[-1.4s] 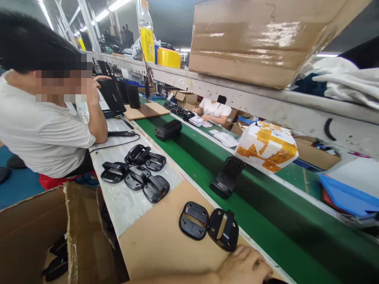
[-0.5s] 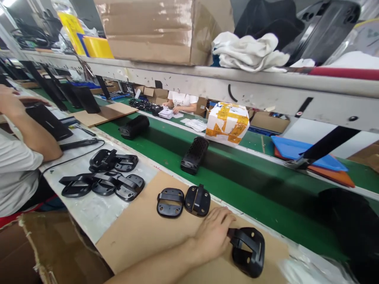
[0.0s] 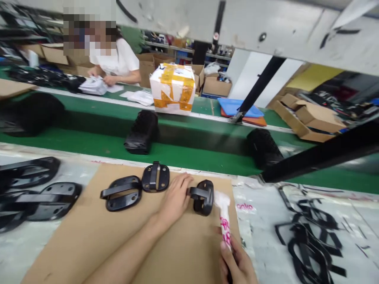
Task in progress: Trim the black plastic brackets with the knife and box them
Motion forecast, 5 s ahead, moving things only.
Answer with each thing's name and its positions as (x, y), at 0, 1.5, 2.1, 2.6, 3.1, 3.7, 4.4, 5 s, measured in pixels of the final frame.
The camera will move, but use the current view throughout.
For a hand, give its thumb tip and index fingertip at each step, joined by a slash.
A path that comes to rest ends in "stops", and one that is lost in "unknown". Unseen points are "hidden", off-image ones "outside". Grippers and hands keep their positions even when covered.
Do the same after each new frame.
black plastic bracket with handle: (203, 197) (197, 200) (206, 201) (203, 201) (203, 200) (203, 197) (204, 198) (195, 205)
hammer with white wrapped head: hidden (234, 198) (218, 191) (231, 208) (222, 220) (211, 236) (212, 235) (226, 215)
left hand: (184, 194)/(195, 180) (197, 193)/(200, 200) (191, 197)/(190, 194) (187, 193)/(195, 180) (187, 194)/(195, 179) (187, 194)/(194, 178) (187, 193)/(193, 177) (195, 190)/(196, 189)

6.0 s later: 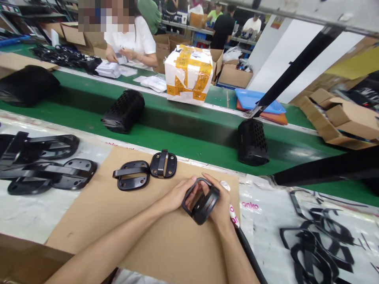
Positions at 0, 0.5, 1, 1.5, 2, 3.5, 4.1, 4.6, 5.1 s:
black plastic bracket with handle: (202, 201) (202, 199) (207, 190) (206, 200) (211, 196) outside outside stops
black plastic bracket with handle: (163, 164) (163, 164) (163, 164) (163, 164) (163, 164) (163, 164) (169, 166) (191, 160) (191, 162)
left hand: (197, 175)/(195, 195) (195, 176)/(193, 196) (197, 180)/(199, 182) (200, 198)/(199, 195) (198, 195)/(200, 193) outside (168, 160)/(166, 152) (196, 159)/(196, 156) unknown
right hand: (202, 183)/(201, 176) (203, 181)/(201, 179) (199, 187)/(208, 166) (205, 182)/(204, 176) (204, 180)/(206, 179) (192, 186)/(193, 184) (205, 190)/(200, 187) (278, 226)/(272, 221) (269, 222)/(268, 218)

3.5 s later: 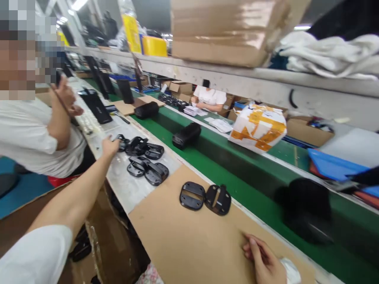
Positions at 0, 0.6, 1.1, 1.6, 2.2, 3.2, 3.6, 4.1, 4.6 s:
black plastic bracket with handle: (121, 143) (136, 148) (136, 148) (136, 148) (136, 148) (136, 148) hidden hidden hidden
black plastic bracket with handle: (218, 200) (223, 202) (253, 209) (251, 211) (250, 213) (246, 223) (253, 235) (257, 242) (260, 245)
left hand: (123, 139)/(120, 137) (231, 197)/(228, 188) (270, 213)/(264, 207) unknown
right hand: (251, 239)/(245, 237) (270, 254)/(259, 247) outside outside (265, 242)/(261, 238) (253, 244)/(248, 241) (269, 249)/(289, 231) (261, 240)/(274, 226) (269, 248)/(277, 227)

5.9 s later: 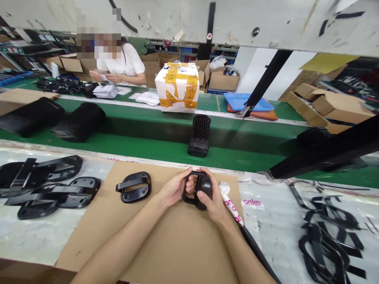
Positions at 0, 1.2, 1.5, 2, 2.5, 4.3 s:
hammer with white wrapped head: (237, 218) (237, 218) (237, 218) (226, 222) (212, 225) (203, 203)
black plastic bracket with handle: (199, 189) (201, 185) (188, 179) (197, 189) (199, 191) (185, 193)
left hand: (194, 166)/(191, 181) (193, 171)/(196, 180) (186, 164)/(180, 175) (196, 175)/(190, 188) (197, 177)/(191, 191) (185, 162)/(185, 181)
right hand: (199, 192)/(201, 170) (194, 195)/(207, 169) (206, 191)/(210, 176) (221, 213)/(220, 216) (211, 217)/(208, 214) (196, 214)/(198, 212)

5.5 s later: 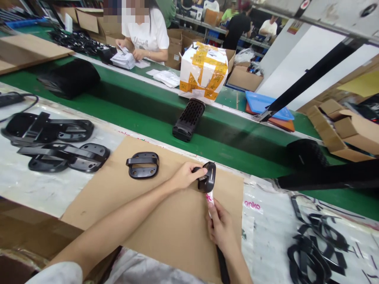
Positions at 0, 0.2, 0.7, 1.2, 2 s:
hammer with white wrapped head: (212, 209) (230, 204) (229, 204) (247, 238) (247, 238)
black plastic bracket with handle: (207, 177) (207, 177) (196, 173) (205, 163) (200, 173)
left hand: (209, 170)/(199, 179) (209, 169)/(199, 179) (192, 151)/(181, 164) (191, 144)/(188, 160) (196, 149)/(191, 167)
right hand: (215, 202)/(209, 202) (222, 201)/(215, 198) (226, 202)/(223, 193) (200, 182)/(202, 171) (189, 187)/(188, 181)

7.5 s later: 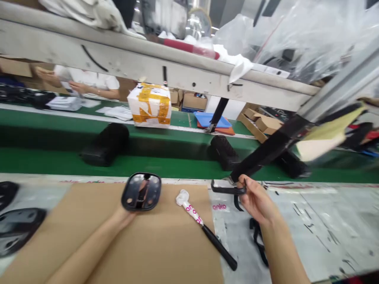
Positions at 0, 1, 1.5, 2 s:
black plastic bracket with handle: (142, 192) (151, 190) (156, 193) (164, 199)
thin black plastic strip: (227, 189) (151, 190) hidden hidden
left hand: (143, 184)/(146, 184) (146, 180)/(149, 180) (152, 180)/(154, 184) (156, 183)/(159, 190)
right hand: (245, 179)/(241, 182) (159, 208)/(145, 203) (165, 197)/(169, 180) (161, 207)/(171, 180)

